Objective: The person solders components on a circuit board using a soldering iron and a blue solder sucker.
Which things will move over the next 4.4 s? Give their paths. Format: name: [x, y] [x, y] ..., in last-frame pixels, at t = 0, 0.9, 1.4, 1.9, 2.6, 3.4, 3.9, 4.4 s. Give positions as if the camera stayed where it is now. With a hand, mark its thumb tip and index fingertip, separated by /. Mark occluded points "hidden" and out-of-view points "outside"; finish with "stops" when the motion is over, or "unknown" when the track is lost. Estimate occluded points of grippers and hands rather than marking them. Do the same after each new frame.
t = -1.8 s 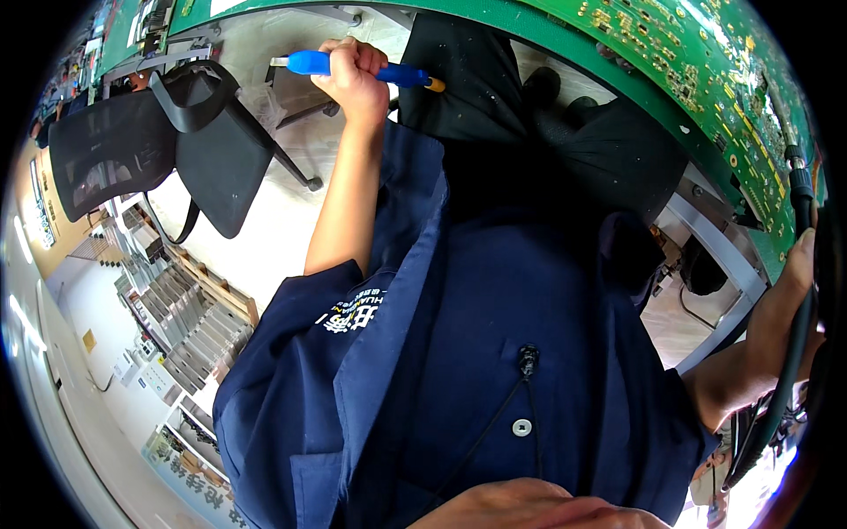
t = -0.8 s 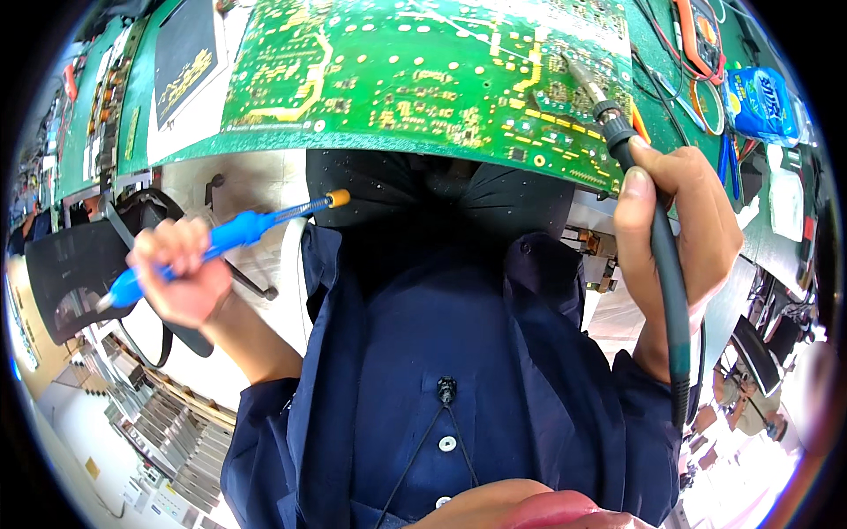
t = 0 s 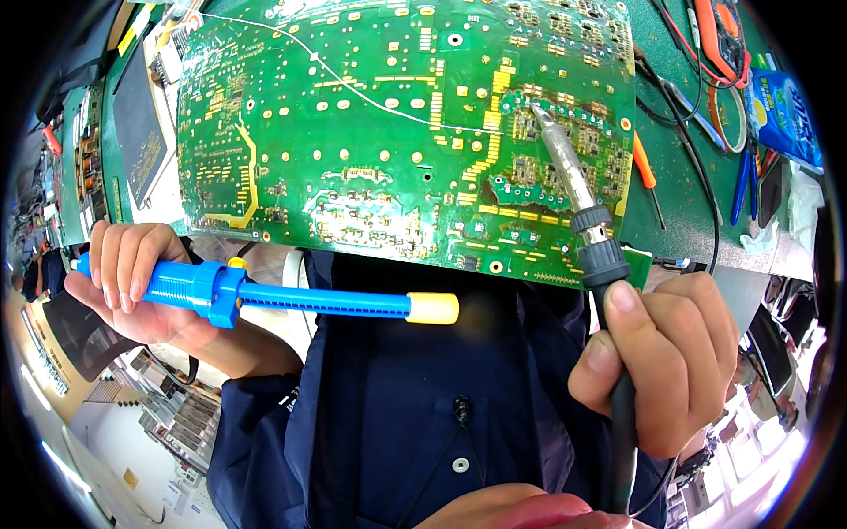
blue solder sucker: [218, 292] [218, 285] outside outside outside [334, 440] [164, 320] [116, 303]
soldering iron: [607, 275] [785, 230] [800, 356] [645, 468] [643, 472] [760, 331] [697, 287] [639, 276]

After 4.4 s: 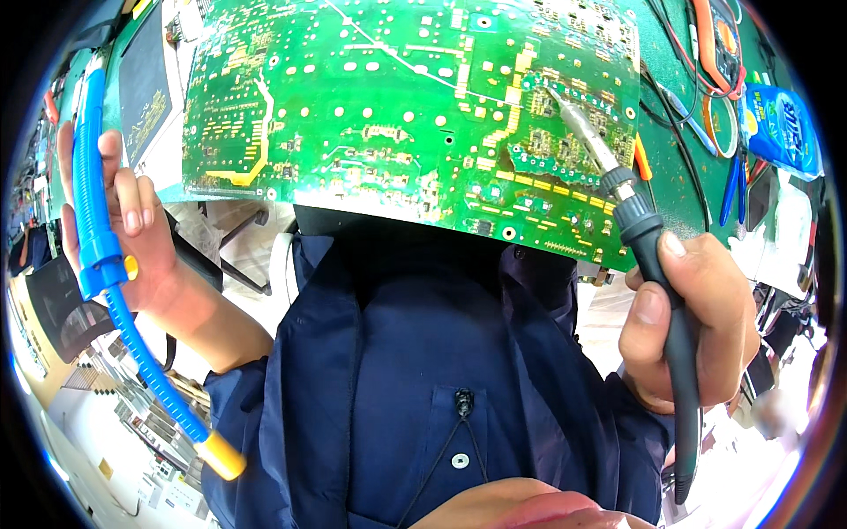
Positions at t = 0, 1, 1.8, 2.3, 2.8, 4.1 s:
blue solder sucker: [99, 261] [50, 254] [65, 209] [198, 68] [522, 1] hidden
left hand: [58, 222]/[85, 118] [52, 273]/[40, 174] unknown
right hand: [657, 283]/[675, 234] [658, 279]/[674, 226] [654, 274]/[673, 227] [643, 271]/[662, 224] stops

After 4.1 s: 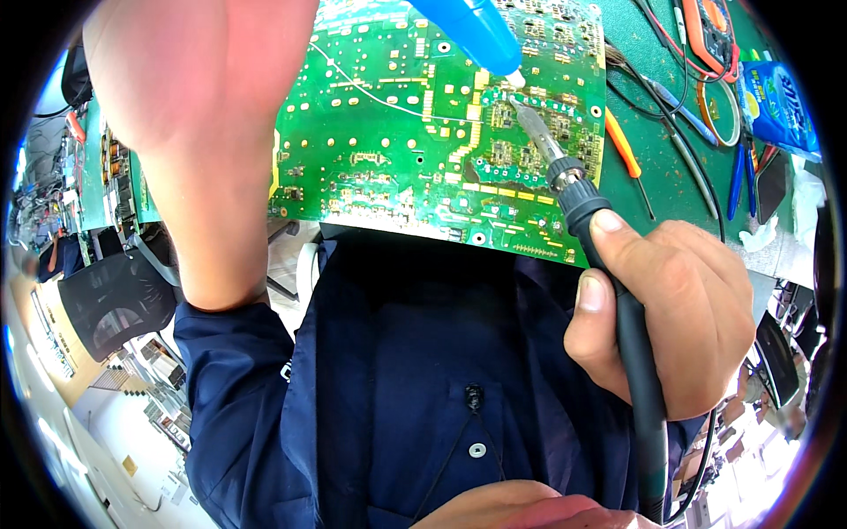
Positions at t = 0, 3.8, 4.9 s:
right hand: [601, 267]/[610, 227] [620, 256]/[616, 221] [603, 285]/[615, 222]

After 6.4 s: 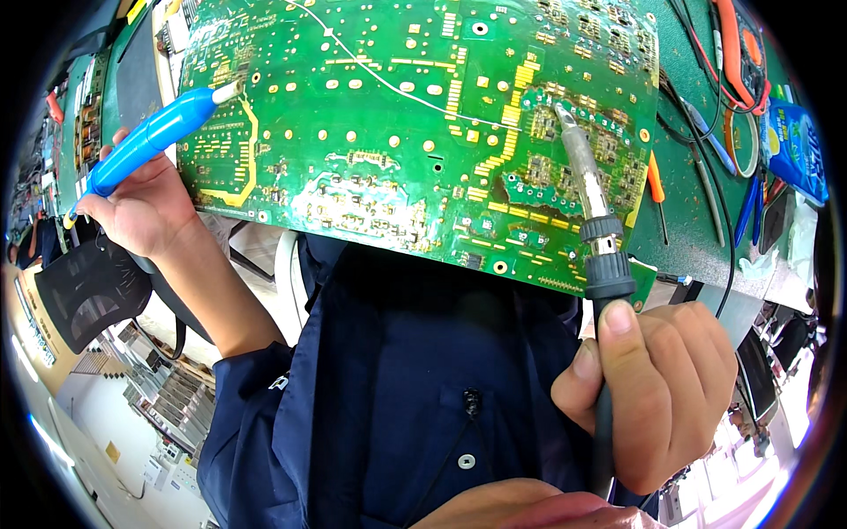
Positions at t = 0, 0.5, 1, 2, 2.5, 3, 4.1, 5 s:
right hand: [599, 335]/[622, 290] [596, 331]/[626, 294] [599, 332]/[630, 289] [594, 328]/[630, 292] [591, 322]/[621, 289] [603, 326]/[639, 287] [590, 328]/[618, 302] [595, 333]/[625, 292]

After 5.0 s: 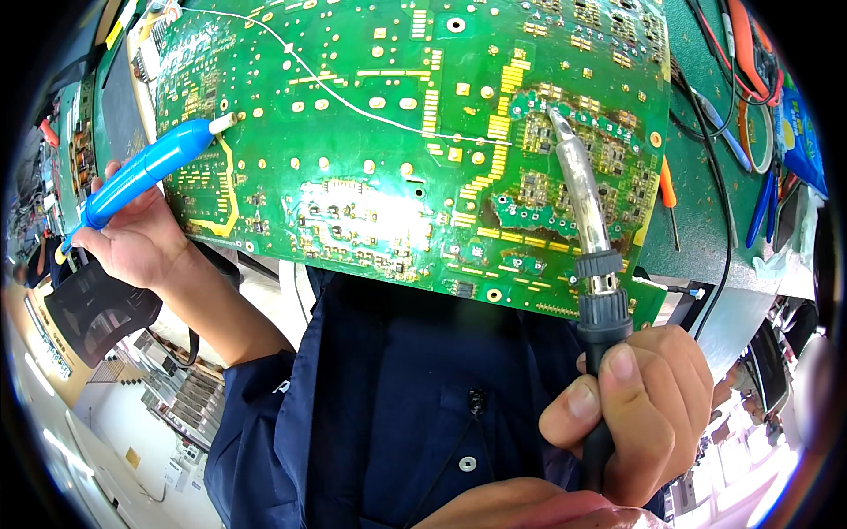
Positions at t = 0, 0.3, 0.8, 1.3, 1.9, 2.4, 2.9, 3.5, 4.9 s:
blue solder sucker: [127, 183] [127, 184] [129, 174] [89, 239] [92, 240] [456, 354] [441, 325] [411, 325] [436, 357]
soldering iron: [606, 328] [609, 327] [615, 322] [778, 362] hidden hidden [808, 257] [764, 287] [713, 481]
left hand: [74, 254]/[96, 183] [74, 253]/[95, 185] [82, 243]/[100, 177] [79, 328]/[67, 284] [130, 263]/[102, 237] [444, 338]/[451, 289] [448, 306]/[439, 253] [496, 316]/[509, 291] [514, 317]/[538, 301]
right hand: [590, 370]/[622, 341] [590, 370]/[629, 336] [612, 351]/[643, 337] unknown

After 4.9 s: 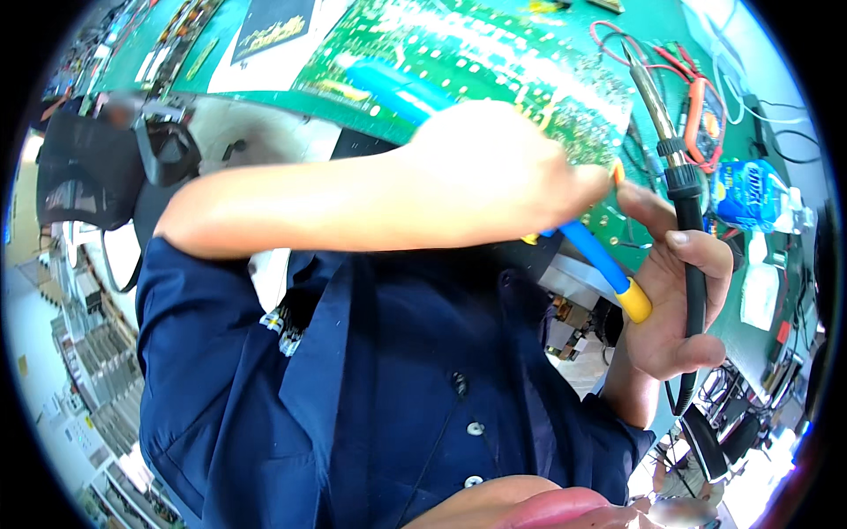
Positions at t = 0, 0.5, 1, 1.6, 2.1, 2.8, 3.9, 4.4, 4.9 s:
blue solder sucker: [510, 179] [312, 5] [300, 5] [293, 11] outside outside outside outside [288, 3]
soldering iron: [686, 198] [725, 172] [703, 162] [710, 166] [694, 170] [674, 181] [669, 183] [668, 178] [666, 186]
solder wire: [483, 73] [483, 73] [483, 73] [483, 73] [512, 103] [533, 117] [542, 113] [494, 109] [471, 80]
left hand: [543, 197]/[560, 182] [324, 23]/outside outside outside [512, 86]/[527, 81] [526, 87]/[539, 79] [532, 92]/[544, 85] [488, 84]/[506, 76] [314, 5]/outside
right hand: [718, 383]/[677, 221] [732, 224]/[718, 182] [724, 203]/[698, 161] [771, 260]/[710, 152] [723, 180]/[699, 150] [711, 179]/[677, 157] [700, 179]/[674, 165] [695, 172]/[672, 162] [689, 178]/[670, 172]

